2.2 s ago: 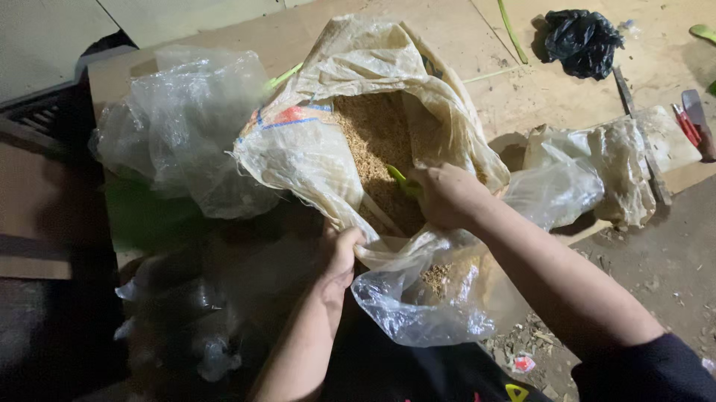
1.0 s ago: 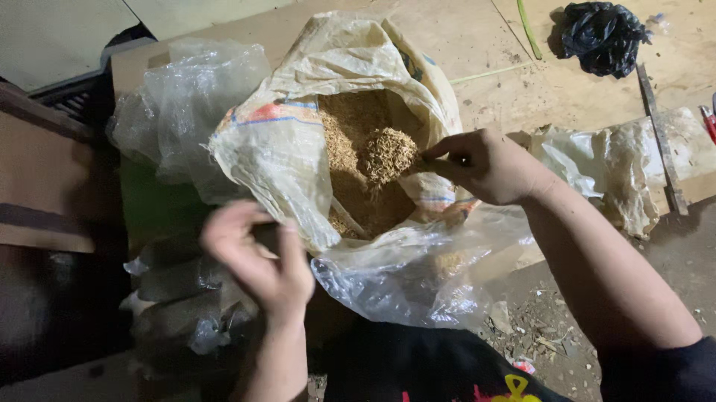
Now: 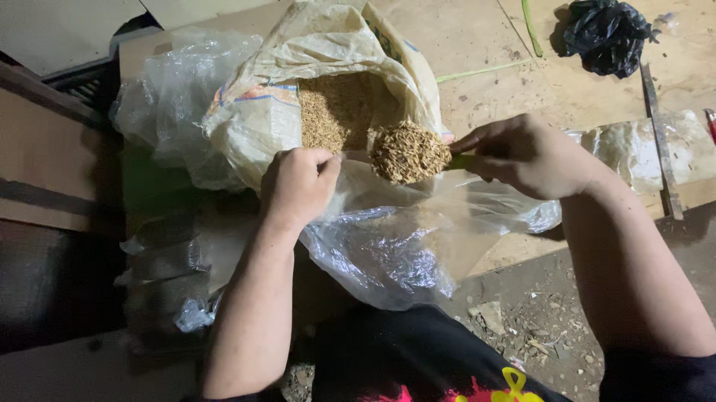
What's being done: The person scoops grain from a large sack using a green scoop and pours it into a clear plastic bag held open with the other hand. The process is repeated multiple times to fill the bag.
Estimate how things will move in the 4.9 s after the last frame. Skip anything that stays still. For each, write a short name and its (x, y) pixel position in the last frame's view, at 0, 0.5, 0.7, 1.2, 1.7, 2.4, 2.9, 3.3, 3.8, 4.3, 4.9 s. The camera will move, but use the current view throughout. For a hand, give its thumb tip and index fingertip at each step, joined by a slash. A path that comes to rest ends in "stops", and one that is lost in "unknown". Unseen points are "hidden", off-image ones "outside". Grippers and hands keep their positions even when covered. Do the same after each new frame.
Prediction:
green plastic scoop: (423, 155) (445, 171) (447, 169) (479, 205) (512, 200) (514, 120) (364, 160) (356, 158) (350, 169) (353, 183) (361, 140)
large woven sack of grain: (327, 106) (327, 106) (327, 106) (327, 106) (327, 106) (327, 106) (324, 128) (333, 124) (331, 128) (328, 128) (325, 116)
clear plastic bag with grain: (397, 240) (390, 235) (387, 236) (384, 249) (383, 240) (385, 259) (360, 279) stops
left hand: (342, 156)/(333, 168) (342, 160)/(330, 172) (339, 163)/(327, 175) (338, 184)/(334, 161) (277, 242)/(273, 235) (181, 274)/(223, 248) (303, 197)/(279, 177) (309, 200)/(304, 182) (314, 205)/(312, 188) (312, 206)/(311, 187) (232, 185)/(186, 164)
right hand: (469, 166)/(450, 157) (482, 184)/(467, 161) (489, 184)/(478, 163) (493, 250)/(499, 205) (533, 196)/(527, 187) (547, 172)/(531, 149) (391, 149)/(414, 173) (376, 159)/(388, 173) (359, 172)/(374, 179) (348, 183)/(362, 186) (390, 146)/(386, 144)

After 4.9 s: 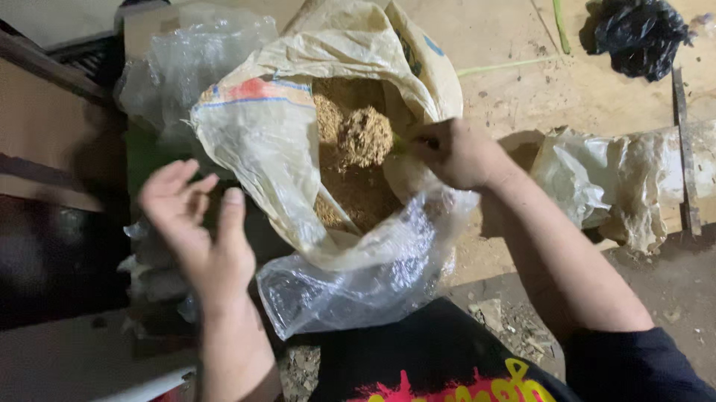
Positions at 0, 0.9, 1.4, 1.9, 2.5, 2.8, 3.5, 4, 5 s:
green plastic scoop: (378, 138) (417, 118) (406, 123) (422, 114) (424, 173) (530, 163) (608, 150) (456, 98) outside
large woven sack of grain: (336, 132) (336, 132) (336, 132) (336, 132) (336, 132) (336, 132) (336, 132) (355, 126) (357, 77)
clear plastic bag with grain: (369, 281) (369, 281) (390, 268) (406, 234) (396, 229) (390, 247) (371, 255) stops
left hand: (242, 187)/(193, 162) (362, 226)/(349, 212) (367, 246)/(362, 253) (379, 159)/(371, 172) (374, 140)/(362, 156) (298, 194)/(295, 186) (276, 276)/(291, 261) (295, 184)/(303, 175) (289, 120)/(288, 122)
right hand: (409, 148)/(405, 143) (470, 122)/(455, 120) (456, 129)/(445, 124) (484, 102)/(459, 102) (477, 170)/(475, 161) (548, 208)/(554, 200) (552, 183)/(550, 186) (439, 141)/(457, 105) (479, 44)/(472, 47)

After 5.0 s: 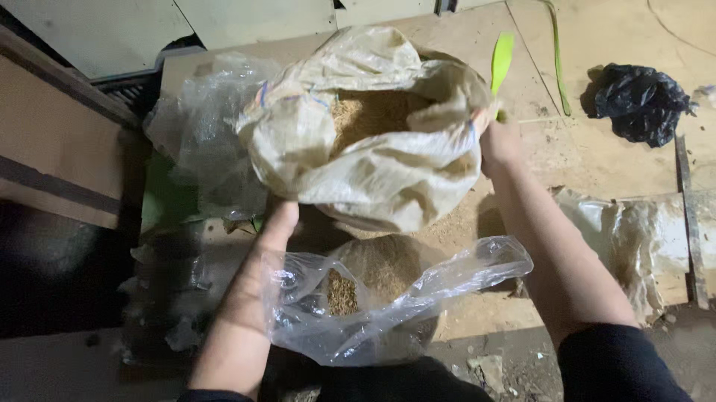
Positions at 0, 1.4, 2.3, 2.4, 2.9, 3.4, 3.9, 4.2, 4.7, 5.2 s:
green plastic scoop: (501, 67) (405, 127) (448, 44) (411, 68) (370, 181) (376, 155) (365, 170) (359, 136) (377, 101) (384, 130)
large woven sack of grain: (367, 132) (355, 124) (355, 139) (353, 141) stops
clear plastic bag with grain: (375, 301) (375, 301) (375, 301) (375, 301) (375, 301) (375, 301) (375, 301) (375, 301) (381, 294) (378, 267)
left hand: (302, 164)/(302, 165) (364, 185)/(345, 153) (350, 211)/(338, 182) (339, 218)/(317, 175) (300, 188)/(265, 164) (314, 202)/(301, 174) (317, 197)/(319, 176) (257, 181)/(221, 161) (351, 278)/(352, 266) (328, 183)/(321, 197)
right hand: (482, 106)/(476, 108) (423, 157)/(425, 125) (484, 100)/(481, 83) (458, 105)/(454, 93) (401, 186)/(398, 180) (401, 155)/(407, 152) (361, 178)/(359, 171) (391, 153)/(388, 142) (412, 117)/(407, 102) (428, 140)/(416, 129)

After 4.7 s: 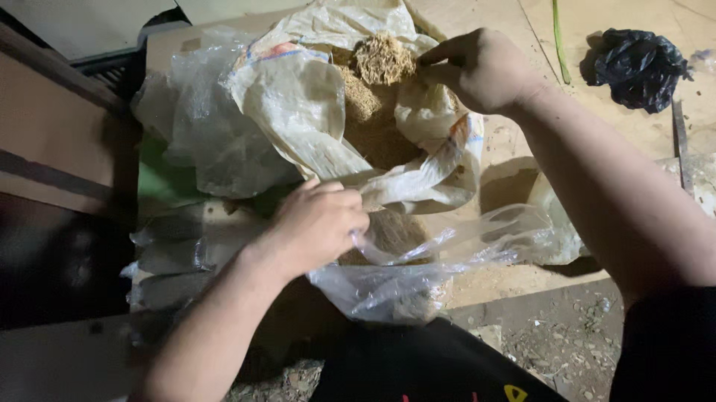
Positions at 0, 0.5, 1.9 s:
green plastic scoop: (392, 60) (403, 86) (560, 213)
clear plastic bag with grain: (392, 268) (390, 243) (374, 247)
left hand: (367, 245)/(367, 233) (340, 149)/(332, 164) (270, 299)/(252, 286)
right hand: (429, 76)/(423, 62) (450, 95)/(436, 85) (535, 246)/(553, 211)

